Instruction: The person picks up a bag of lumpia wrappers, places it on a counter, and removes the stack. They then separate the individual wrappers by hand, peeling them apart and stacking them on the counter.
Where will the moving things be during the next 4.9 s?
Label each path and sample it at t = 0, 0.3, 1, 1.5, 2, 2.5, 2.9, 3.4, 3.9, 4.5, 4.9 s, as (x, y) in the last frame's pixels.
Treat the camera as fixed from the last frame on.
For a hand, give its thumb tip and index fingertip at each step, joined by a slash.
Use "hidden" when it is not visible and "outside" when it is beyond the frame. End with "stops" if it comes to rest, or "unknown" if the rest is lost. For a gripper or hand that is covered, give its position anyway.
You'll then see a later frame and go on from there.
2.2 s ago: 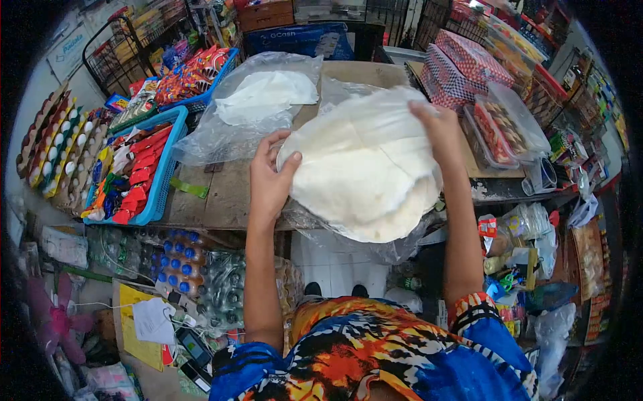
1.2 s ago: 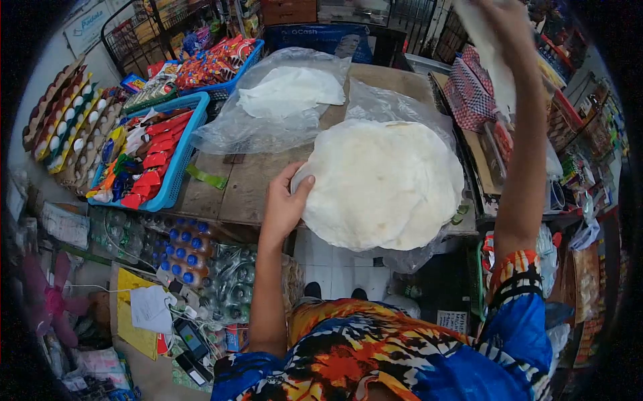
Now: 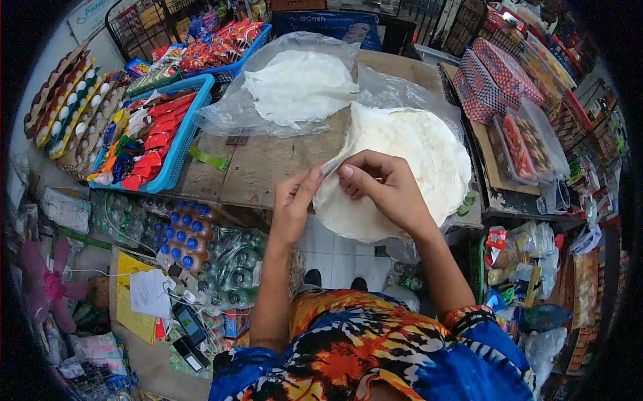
thin round white lumpia wrapper: hidden (335, 170) (330, 172) (350, 181) (380, 186) (349, 184) (372, 197) (325, 156) (244, 165) (306, 83) (301, 84)
thin round white lumpia wrapper: (387, 150) (385, 173) (403, 181) (395, 171) (409, 189) (424, 178) (418, 204) (453, 150) (508, 214) (508, 233) (449, 169)
left hand: (317, 172)/(331, 163) (314, 171)/(328, 176) (302, 171)/(299, 150) (344, 152)/(342, 141) (396, 160)/(375, 170) (306, 155)/(296, 135) (380, 170)/(385, 133) (268, 131)/(267, 132) (239, 107)/(242, 122) (290, 42)/(273, 33) (380, 77)/(393, 106)
right hand: (344, 173)/(343, 179) (366, 168)/(366, 179) (438, 180)/(442, 186) (418, 172)/(418, 154) (409, 150)/(406, 140) (455, 146)/(448, 134) (424, 179)/(411, 162) (504, 150)/(500, 142) (536, 177)/(528, 168) (530, 202)/(521, 191) (480, 95)/(475, 104)

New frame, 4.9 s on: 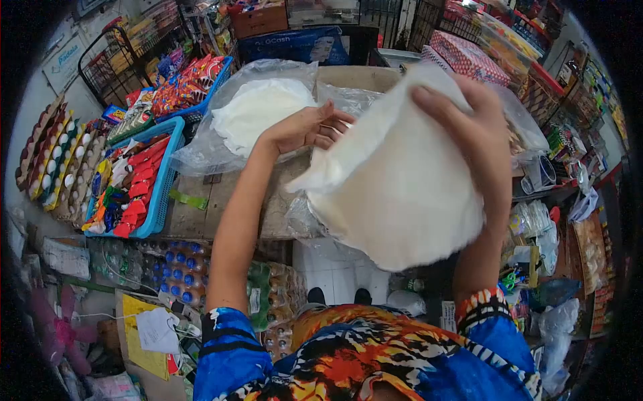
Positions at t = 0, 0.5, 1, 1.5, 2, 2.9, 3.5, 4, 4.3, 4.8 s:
thin round white lumpia wrapper: hidden hidden hidden hidden hidden hidden hidden (340, 187) (332, 187) (345, 204)
thin round white lumpia wrapper: (397, 180) (363, 170) (364, 172) (364, 172) (365, 172) (366, 167) (361, 191) (368, 198) (379, 176) (382, 205)
left hand: (330, 97)/(351, 121) (340, 116)/(346, 128) (342, 121)/(345, 125) (342, 123)/(346, 127) (342, 123)/(346, 125) (315, 202)/(302, 170) (325, 192)/(310, 161) (337, 179)/(337, 164) (301, 183)/(300, 164) (337, 163)/(328, 152)
right hand: (415, 99)/(417, 107) (363, 113)/(367, 115) (364, 114)/(368, 116) (365, 112)/(368, 115) (365, 113)/(368, 115) (325, 207)/(345, 194) (363, 189)/(361, 186) (351, 188)/(363, 170) (388, 150)/(392, 157) (367, 175)/(373, 175)

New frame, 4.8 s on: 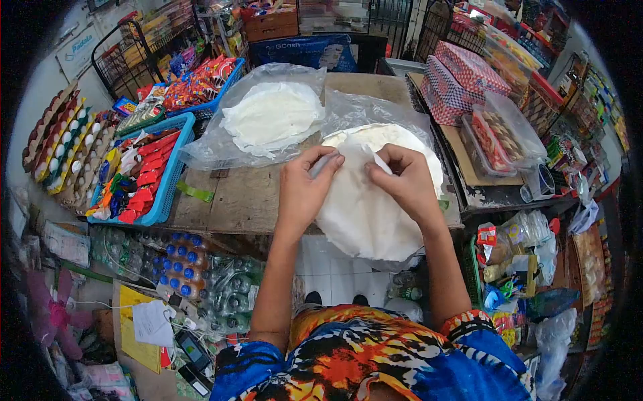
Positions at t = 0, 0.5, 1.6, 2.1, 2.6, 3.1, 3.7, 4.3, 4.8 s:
thin round white lumpia wrapper: (347, 200) (357, 204) (356, 202) (314, 170) (248, 180) (275, 107) (279, 117) hidden hidden
thin round white lumpia wrapper: (382, 203) (384, 205) (385, 198) (421, 157) (478, 155) (492, 211) (370, 152) (273, 118) (273, 118)
left hand: (340, 161)/(332, 151) (350, 160)/(346, 156) (351, 148)/(343, 150) (259, 155)/(259, 151) (190, 162)/(193, 155) (265, 42)/(253, 39) (251, 80)/(256, 92) (216, 87)/(219, 92) (351, 153)/(353, 150)
right hand: (368, 174)/(374, 174) (379, 167)/(368, 153) (380, 156)/(378, 151) (463, 134)/(462, 129) (526, 155)/(515, 143) (539, 184)/(529, 165) (359, 90)/(343, 94) (326, 90)/(329, 84) (425, 191)/(428, 183)

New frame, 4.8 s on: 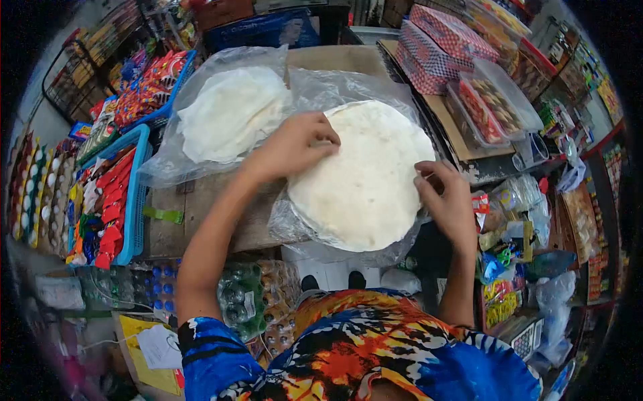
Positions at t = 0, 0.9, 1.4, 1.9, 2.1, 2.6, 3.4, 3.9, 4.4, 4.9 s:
round cream lumpia wrapper sheet: (360, 174) (371, 171) (383, 179) (380, 180) (381, 181) (387, 185) (355, 195) (353, 203) (353, 198) (355, 193)
left hand: (330, 144)/(331, 140) (343, 178)/(342, 177) (369, 210)/(373, 213) (378, 219)/(378, 221) (385, 224)/(384, 226) (387, 229)/(368, 200) (268, 164)/(254, 151) (403, 240)/(400, 225) (399, 227)/(393, 224) (378, 211)/(373, 213)
right hand: (420, 179)/(423, 169) (423, 228)/(422, 223) (404, 220)/(401, 216) (399, 231)/(400, 220) (400, 235)/(402, 224) (393, 245)/(383, 212) (437, 210)/(422, 177) (421, 214)/(421, 179) (413, 218)/(420, 183) (408, 216)/(415, 184)

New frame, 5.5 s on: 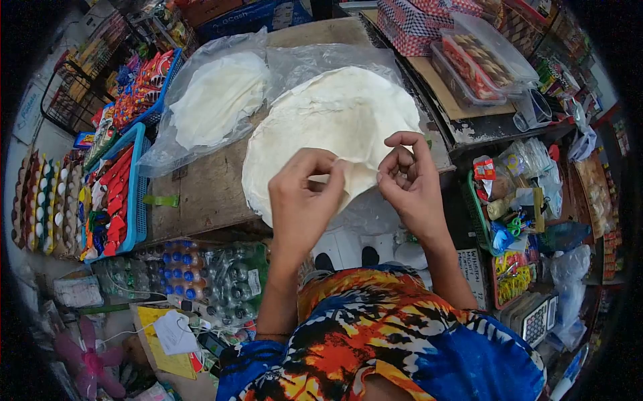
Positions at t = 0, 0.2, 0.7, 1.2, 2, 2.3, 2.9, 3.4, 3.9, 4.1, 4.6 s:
round cream lumpia wrapper sheet: (316, 155) (313, 151) (299, 154) (296, 180) (315, 205) (321, 215) (319, 216) (320, 223) (303, 208) (298, 212) (255, 196)
round cream lumpia wrapper sheet: (347, 160) (349, 160) (346, 163) (347, 178) (365, 188) (366, 207) (368, 197) (358, 210) (371, 160) (366, 172) (417, 156)
left hand: (344, 166)/(340, 169) (334, 164)/(331, 165) (322, 166)/(318, 165) (322, 178)/(312, 151) (311, 169)/(313, 140) (331, 179)/(334, 145) (311, 185)/(317, 148) (309, 167)/(297, 148) (248, 160)/(249, 158) (269, 153)/(270, 149) (162, 173)/(172, 169)
right hand: (380, 177)/(386, 145) (377, 174)/(382, 152) (367, 162)/(379, 168) (373, 173)/(386, 172) (386, 169)/(393, 160) (355, 168)/(362, 132) (363, 142)/(372, 128) (355, 173)/(354, 160) (405, 139)/(403, 123) (367, 153)/(366, 112) (464, 126)/(456, 115)

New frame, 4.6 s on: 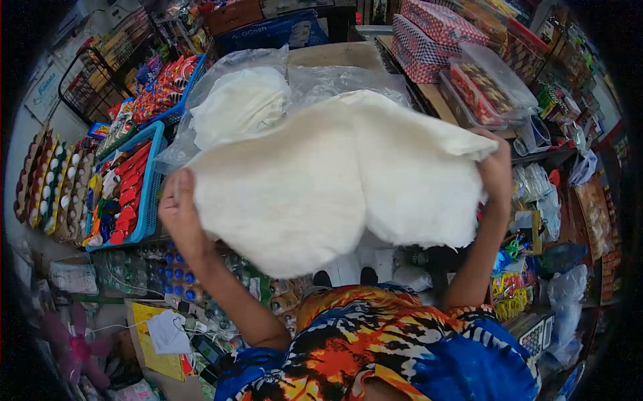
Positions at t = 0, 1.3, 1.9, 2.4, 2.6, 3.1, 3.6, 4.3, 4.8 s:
round cream lumpia wrapper sheet: (279, 195) (261, 146) (363, 150) (306, 125) stops
round cream lumpia wrapper sheet: (422, 175) (526, 250) (508, 229) (456, 193) (349, 133) (359, 145) (365, 156) (369, 159) (368, 146)
left hand: (187, 167)/(196, 166) (236, 97)/(241, 99) (329, 96)/(324, 92) (325, 78)/(340, 97) (300, 64)/(326, 89) (333, 98)/(335, 81) (390, 138)/(379, 142) (382, 145)/(374, 138) (362, 120)/(347, 119)
right hand: (465, 149)/(459, 138) (537, 233)/(534, 222) (522, 216)/(522, 213) (464, 145)/(446, 130) (385, 90)/(383, 84) (414, 146)/(415, 125) (406, 144)/(407, 113) (398, 134)/(401, 125) (413, 134)/(416, 132)

